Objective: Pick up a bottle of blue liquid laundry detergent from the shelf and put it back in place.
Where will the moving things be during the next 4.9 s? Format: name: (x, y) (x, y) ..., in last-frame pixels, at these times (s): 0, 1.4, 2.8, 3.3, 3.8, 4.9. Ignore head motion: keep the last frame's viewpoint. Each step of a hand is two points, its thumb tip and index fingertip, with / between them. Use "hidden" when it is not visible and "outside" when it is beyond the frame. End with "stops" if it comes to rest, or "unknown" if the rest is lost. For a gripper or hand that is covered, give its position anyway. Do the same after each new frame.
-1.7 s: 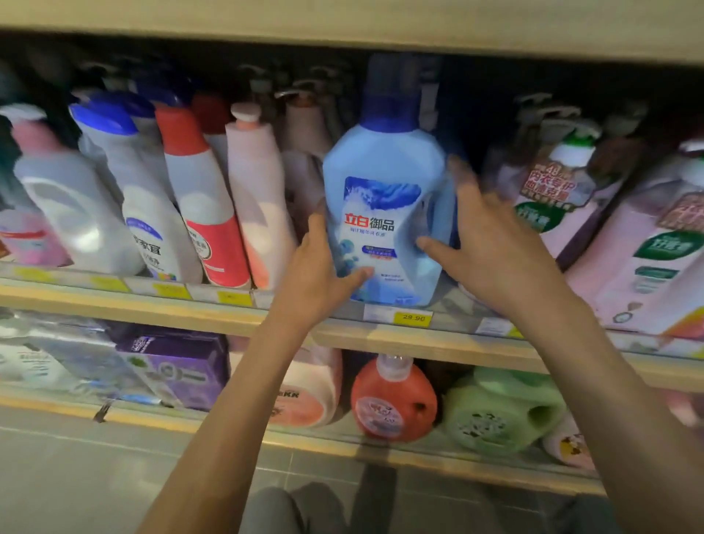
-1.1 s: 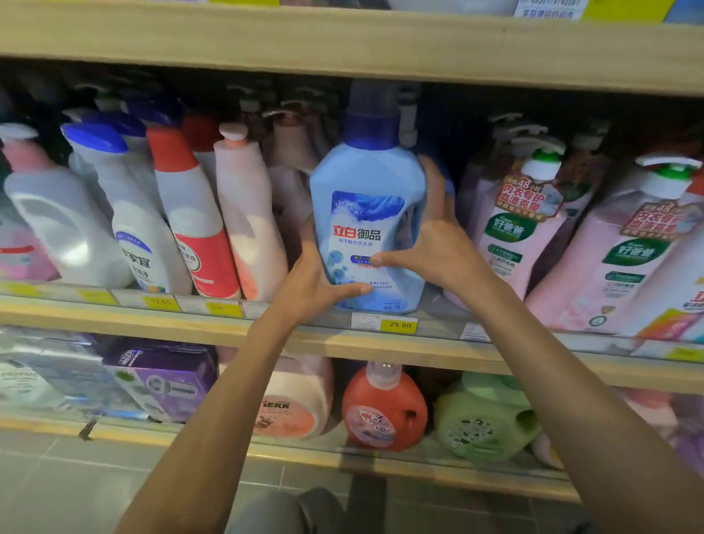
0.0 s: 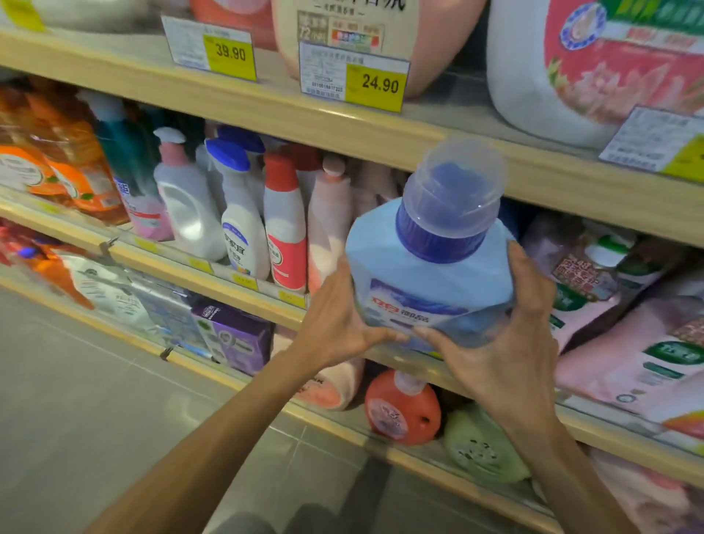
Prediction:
light blue detergent bottle with dark blue cap: (431, 270) hidden hidden hidden outside outside

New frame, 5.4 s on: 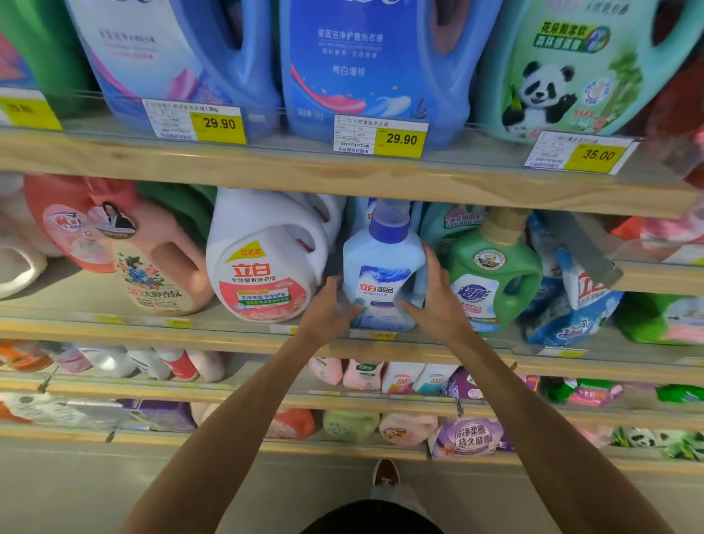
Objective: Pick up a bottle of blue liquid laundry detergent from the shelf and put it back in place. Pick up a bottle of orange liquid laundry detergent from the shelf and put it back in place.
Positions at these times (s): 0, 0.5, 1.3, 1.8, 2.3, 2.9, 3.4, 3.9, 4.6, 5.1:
left hand: (363, 306)/(345, 285) (348, 400)/(344, 371) (288, 507)/(287, 460) outside outside (194, 480)/(199, 458) (250, 445)/(250, 433) (279, 440)/(267, 409) (284, 435)/(272, 405) (282, 435)/(272, 408)
right hand: (396, 298)/(427, 244) (391, 425)/(398, 380) outside/(379, 491) outside outside (255, 516)/(276, 477) (286, 455)/(297, 438) (292, 430)/(306, 410) (286, 433)/(307, 403) (289, 429)/(302, 397)

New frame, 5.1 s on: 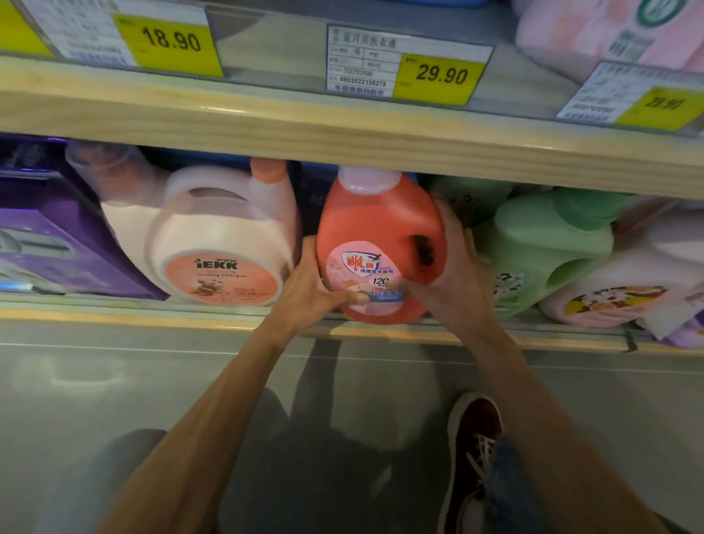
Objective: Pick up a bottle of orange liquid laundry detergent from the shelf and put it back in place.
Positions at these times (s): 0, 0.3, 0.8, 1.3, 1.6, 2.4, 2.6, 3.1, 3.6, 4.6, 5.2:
orange detergent bottle with clear cap: (381, 248) (377, 289) (328, 344) hidden hidden hidden hidden hidden hidden hidden hidden
left hand: (369, 299)/(331, 244) (357, 333)/(321, 281) (291, 391)/(241, 315) unknown
right hand: (393, 284)/(437, 197) (376, 322)/(420, 244) (347, 358)/(394, 256) unknown

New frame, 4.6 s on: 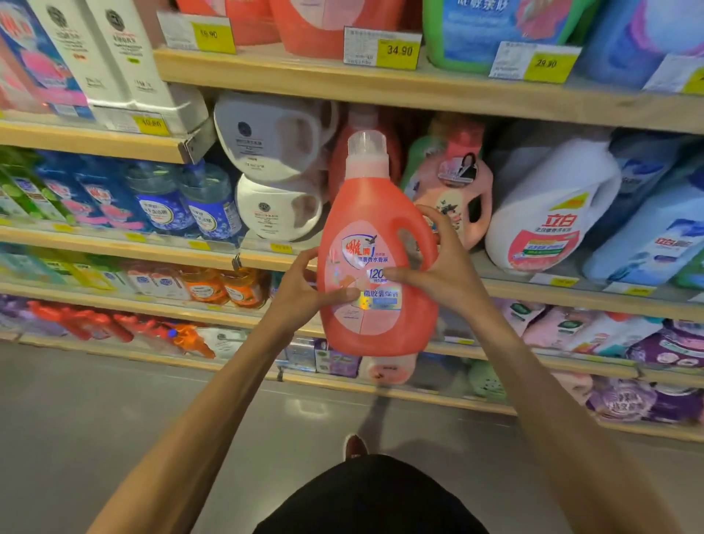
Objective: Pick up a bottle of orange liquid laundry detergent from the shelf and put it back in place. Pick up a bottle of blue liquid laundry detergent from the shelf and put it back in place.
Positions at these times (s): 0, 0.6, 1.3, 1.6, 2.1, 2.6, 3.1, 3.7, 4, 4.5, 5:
orange detergent bottle with clear cap: (376, 264) (363, 200) (359, 202) (360, 202) (359, 195) stops
left hand: (358, 292)/(331, 251) (350, 226)/(325, 188) (350, 232)/(326, 191) (353, 223)/(325, 197) (347, 220)/(324, 190) (328, 254)/(329, 227) (367, 280)/(365, 253) (545, 372)/(530, 331) (641, 442)/(614, 385) (634, 431)/(611, 383) (657, 339)/(632, 298)
right hand: (384, 273)/(415, 210) (367, 209)/(399, 157) (365, 222)/(394, 177) (363, 223)/(393, 187) (365, 220)/(394, 185) (390, 274)/(409, 249) (438, 309)/(462, 278) (626, 476)/(638, 414) outside outside outside

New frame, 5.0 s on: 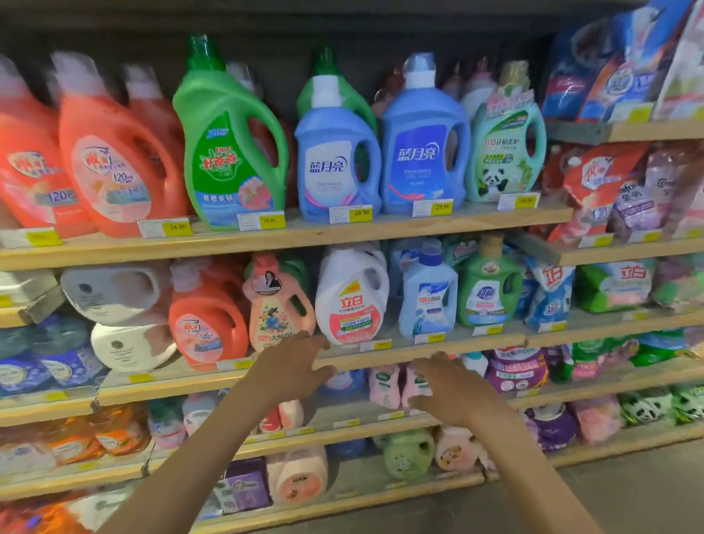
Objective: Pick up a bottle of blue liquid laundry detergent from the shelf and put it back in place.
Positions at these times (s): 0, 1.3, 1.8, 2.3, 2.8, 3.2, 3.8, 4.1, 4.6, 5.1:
blue detergent bottle with white cap: (337, 160) (339, 160) (338, 166) (339, 165) (337, 136) (331, 160) (326, 309) (353, 371) (415, 523) (397, 511)
left hand: (333, 365)/(329, 343) (329, 174)/(304, 146) (332, 176)/(302, 144) (329, 181)/(305, 147) (332, 168)/(291, 122) (321, 192)/(279, 141) (320, 326)/(277, 290) (344, 379)/(297, 352) (410, 531)/(355, 498) (387, 521)/(350, 497)
right hand: (408, 396)/(411, 357) (352, 144)/(354, 105) (343, 160)/(338, 106) (345, 160)/(338, 104) (349, 143)/(347, 75) (340, 163)/(335, 92) (333, 302)/(319, 242) (357, 352)/(344, 299) (418, 493)/(397, 425) (397, 487)/(381, 433)

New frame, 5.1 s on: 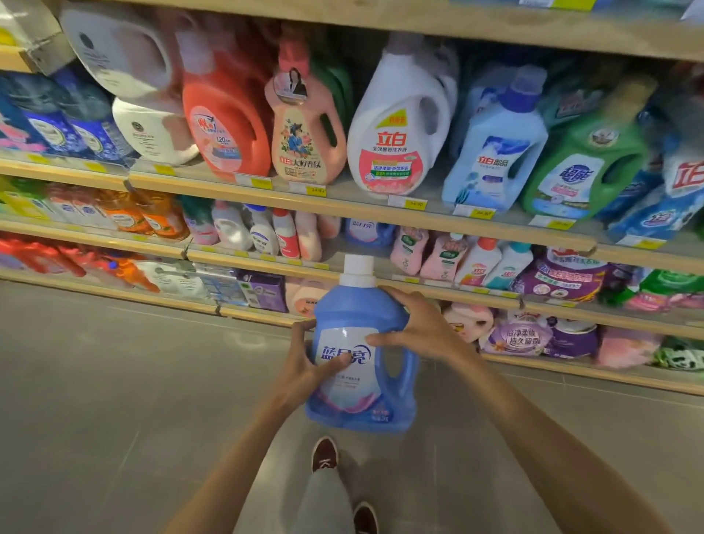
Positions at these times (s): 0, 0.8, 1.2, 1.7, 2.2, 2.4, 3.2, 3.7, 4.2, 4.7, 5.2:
blue detergent bottle with white cap: (361, 355) (341, 295) (350, 296) (358, 277) (360, 255) (359, 248) (359, 248) (358, 247) (359, 245) stops
left hand: (349, 359)/(323, 329) (340, 302)/(325, 283) (349, 297)/(336, 278) (353, 275)/(342, 258) (355, 253)/(342, 235) (357, 247)/(342, 226) (357, 252)/(343, 231) (357, 252)/(342, 231) (356, 252)/(342, 234) (336, 258)/(333, 241) (317, 241)/(313, 226)
right hand: (365, 336)/(371, 286) (350, 293)/(364, 270) (358, 290)/(369, 266) (364, 267)/(375, 242) (364, 246)/(379, 219) (364, 242)/(381, 216) (366, 246)/(378, 220) (366, 246)/(380, 221) (367, 246)/(380, 220) (375, 264)/(386, 242) (371, 258)/(379, 243)

